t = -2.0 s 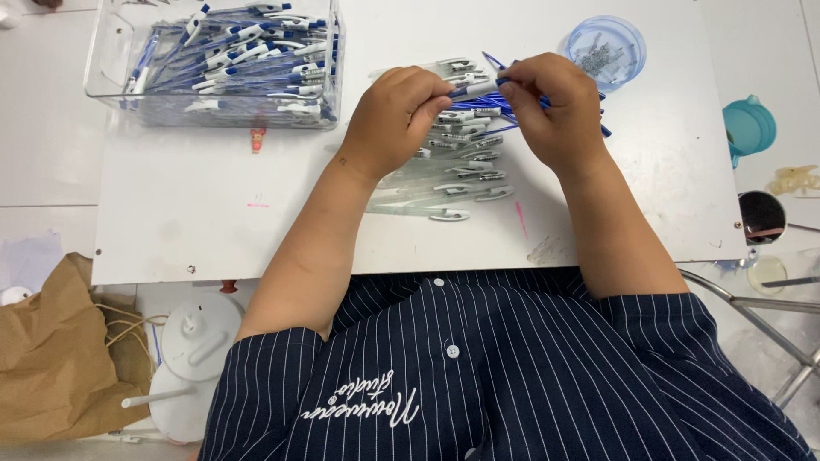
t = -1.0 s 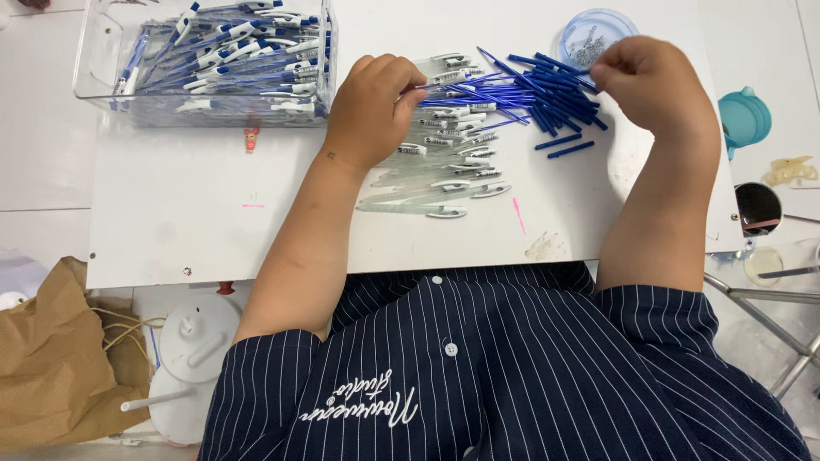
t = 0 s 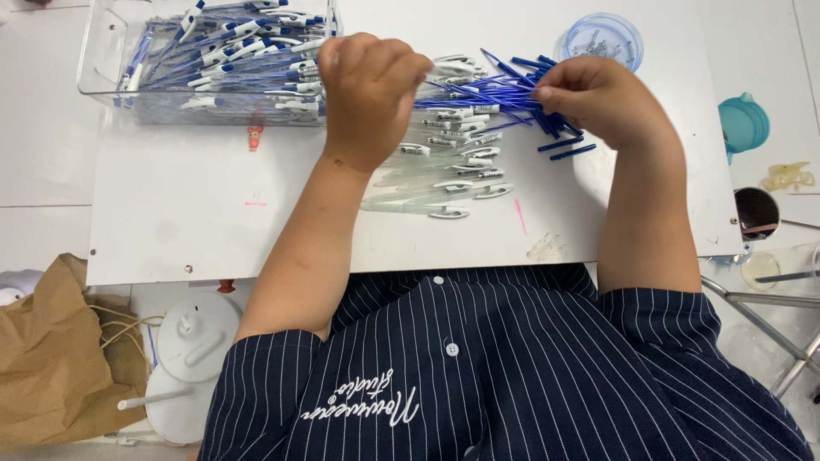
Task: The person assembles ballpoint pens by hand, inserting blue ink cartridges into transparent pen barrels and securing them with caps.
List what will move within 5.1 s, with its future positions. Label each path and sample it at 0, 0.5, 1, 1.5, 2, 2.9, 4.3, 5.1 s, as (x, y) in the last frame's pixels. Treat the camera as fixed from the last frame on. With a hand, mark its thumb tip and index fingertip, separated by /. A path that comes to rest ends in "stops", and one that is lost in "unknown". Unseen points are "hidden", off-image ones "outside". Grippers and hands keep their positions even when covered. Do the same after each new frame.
clear pen barrel with white clip: (429, 69) (454, 78) (464, 91) (425, 145) hidden hidden hidden hidden
clear pen barrel with white clip: hidden hidden hidden hidden hidden (459, 88) (440, 85) (445, 80)
left hand: (409, 66)/(425, 73) (439, 75)/(453, 73) (456, 105)/(464, 90) (430, 139)/(434, 121) (276, 56)/(291, 43) (449, 98)/(463, 77) (419, 99)/(438, 87) (407, 94)/(444, 74)
right hand: (539, 92)/(536, 101) (512, 66)/(498, 74) (543, 46)/(520, 92) (642, 0)/(613, 15) (596, 41)/(598, 45) (511, 79)/(508, 72) (576, 54)/(611, 85) (517, 61)/(498, 66)

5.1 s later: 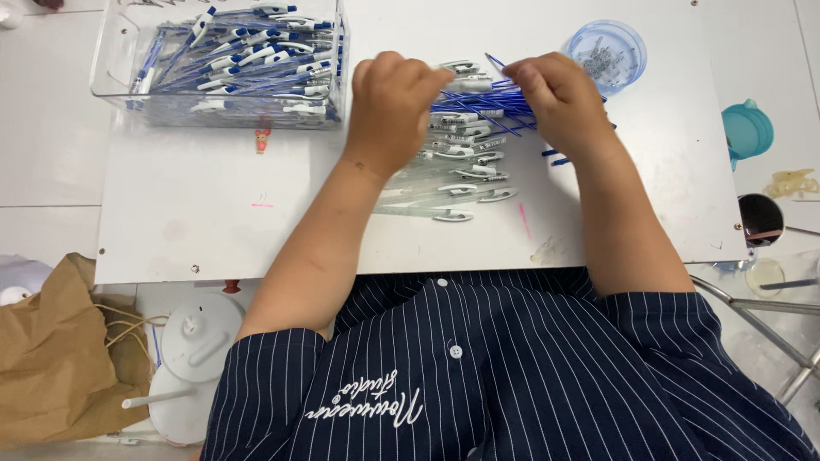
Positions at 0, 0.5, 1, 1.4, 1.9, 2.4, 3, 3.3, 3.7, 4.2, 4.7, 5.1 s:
clear pen barrel with white clip: (451, 85) (485, 99) (444, 79) (426, 144) (407, 161) (407, 161) hidden hidden hidden hidden hidden hidden
clear pen barrel with white clip: hidden hidden hidden hidden hidden hidden (463, 92) (433, 79) (428, 79) (476, 101) (425, 55) (441, 66)
blue pen plunger: hidden hidden hidden hidden hidden hidden (514, 91) (549, 64) (571, 81) hidden hidden hidden
blue ink refill: hidden hidden hidden hidden hidden hidden hidden hidden hidden hidden (486, 86) (463, 85)
left hand: (414, 98)/(451, 79) (479, 85)/(492, 91) (424, 92)/(447, 77) (407, 160)/(425, 147) (307, 38)/(308, 28) (243, 23)/(255, 21) (418, 110)/(451, 96) (409, 89)/(432, 84) (408, 88)/(425, 83) (436, 86)/(471, 92) (406, 64)/(416, 56) (438, 73)/(432, 82)
right hand: (523, 66)/(505, 72) (512, 69)/(501, 104) (640, 8)/(611, 27) (652, 6)/(618, 33) (615, 32)/(617, 76) (603, 43)/(601, 46) (513, 86)/(509, 115) (578, 58)/(567, 86) (604, 93)/(584, 100) (505, 81)/(483, 125) (533, 84)/(532, 95) (502, 90)/(495, 88)

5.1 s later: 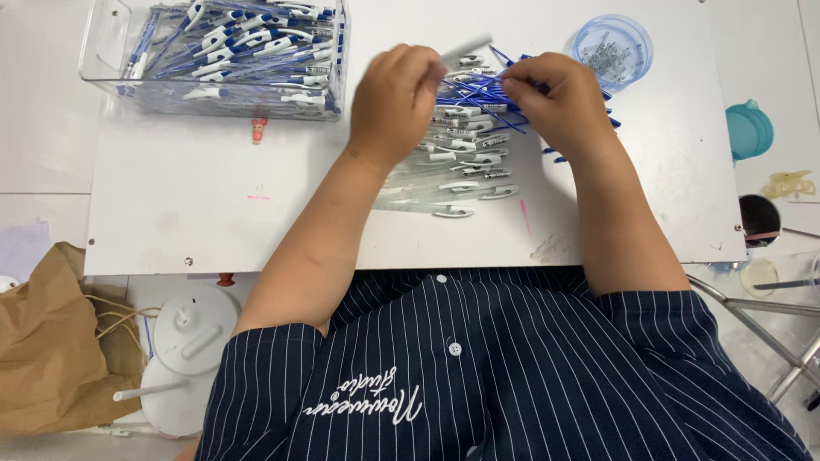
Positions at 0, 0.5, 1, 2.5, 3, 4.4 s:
clear pen barrel with white clip: (446, 58) (472, 91) (444, 155) (353, 165) stops
clear pen barrel with white clip: hidden hidden hidden hidden (458, 72) (445, 85)
left hand: (444, 65)/(437, 75) (472, 103)/(465, 114) (450, 171)/(459, 149) (285, 47)/(275, 51) (468, 86)/(473, 47) (433, 98)/(435, 95)
right hand: (508, 84)/(501, 82) (490, 95)/(489, 92) (565, 52)/(581, 22) (542, 71)/(537, 73) (519, 76)/(513, 67) (624, 82)/(606, 90)

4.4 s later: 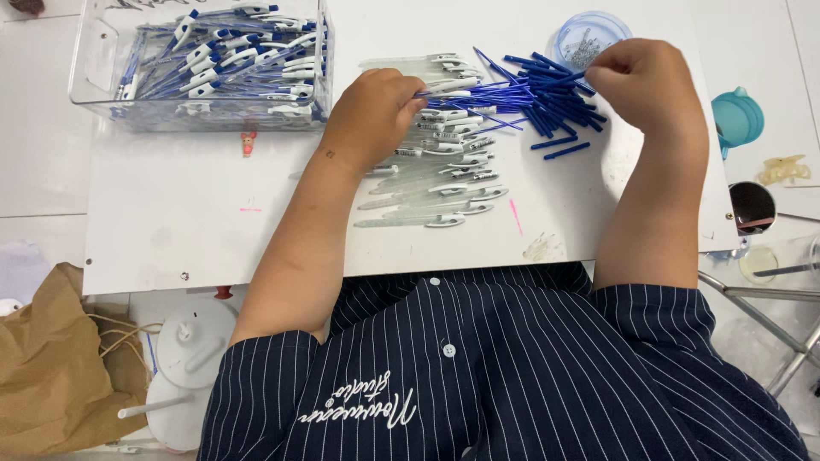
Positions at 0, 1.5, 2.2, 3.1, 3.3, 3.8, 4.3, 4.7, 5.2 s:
clear pen barrel with white clip: hidden hidden hidden hidden hidden (463, 70) (458, 76) (458, 77) (422, 76)
blue pen plunger: hidden hidden hidden hidden hidden (520, 56) (511, 68) (527, 64) (564, 73)
left hand: (418, 103)/(420, 100) (420, 76)/(443, 65) (410, 105)/(424, 83) (276, 53)/(257, 48) (258, 66)/(258, 63) (429, 84)/(435, 84) (418, 90)/(430, 90) (421, 90)/(432, 87) (407, 86)/(412, 83)
right hand: (604, 78)/(588, 86) (507, 60)/(484, 70) (569, 46)/(550, 35) (577, 53)/(578, 37) (572, 58)/(570, 42) (511, 69)/(505, 80) (522, 76)/(513, 87) (553, 60)/(557, 94) (598, 78)/(583, 97)

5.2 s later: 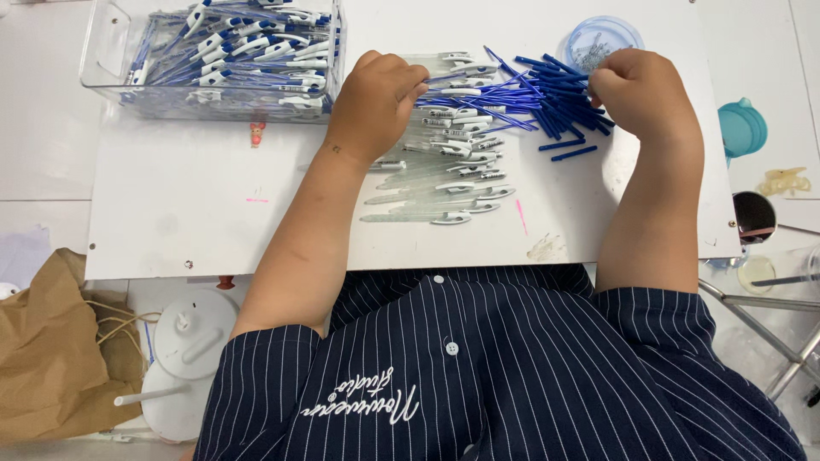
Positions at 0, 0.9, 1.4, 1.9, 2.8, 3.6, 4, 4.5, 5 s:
clear pen barrel with white clip: (433, 77) (429, 51) (457, 72) (436, 125) (433, 127) hidden hidden hidden hidden
clear pen barrel with white clip: hidden hidden hidden hidden hidden (459, 113) (472, 92) (464, 86) (433, 79)
blue pen plunger: hidden hidden hidden hidden hidden hidden (533, 76) (545, 74) (580, 83)
left hand: (419, 87)/(425, 84) (399, 52)/(407, 47) (428, 66)/(438, 66) (426, 133)/(429, 125) (274, 61)/(286, 70) (480, 153)/(503, 47) (463, 112)/(465, 95) (446, 100)/(448, 98) (419, 91)/(411, 106)
right hand: (610, 86)/(595, 105) (553, 80)/(544, 80) (520, 70)/(505, 99) (597, 50)/(595, 48) (589, 67)/(583, 65) (480, 116)/(467, 104) (533, 77)/(535, 82) (573, 70)/(578, 98) (603, 84)/(594, 95)

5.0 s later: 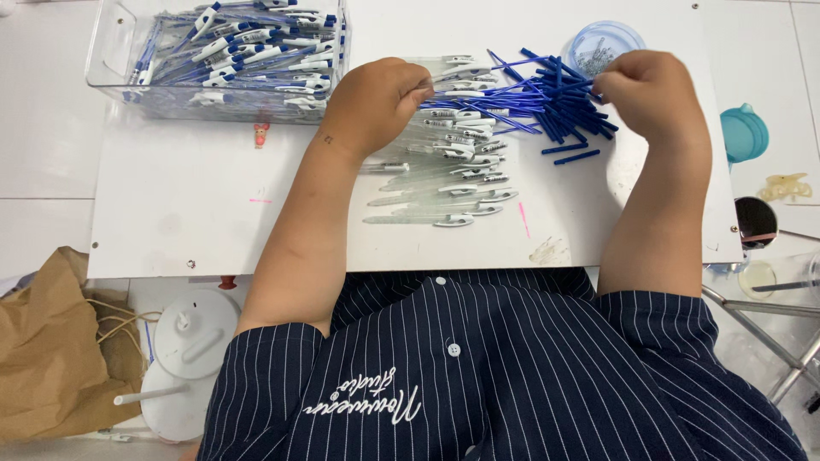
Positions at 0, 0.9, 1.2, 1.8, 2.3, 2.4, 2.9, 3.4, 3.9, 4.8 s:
clear pen barrel with white clip: (436, 79) (446, 73) (488, 96) (425, 109) hidden hidden hidden hidden hidden hidden
clear pen barrel with white clip: hidden hidden hidden hidden hidden hidden hidden hidden (499, 78) (463, 78)
left hand: (422, 91)/(414, 106) (433, 88)/(436, 81) (447, 74)/(478, 78) (411, 111)/(419, 99) (398, 86)/(399, 63) (332, 24)/(329, 5) (287, 47)/(293, 53) unknown
right hand: (605, 86)/(596, 97) (521, 88)/(524, 64) (537, 54)/(504, 95) (596, 42)/(594, 52) (631, 47)/(628, 49) (621, 50)/(618, 52) (602, 68)/(600, 57) (492, 108)/(493, 69) (507, 86)/(506, 71) (595, 47)/(588, 72)

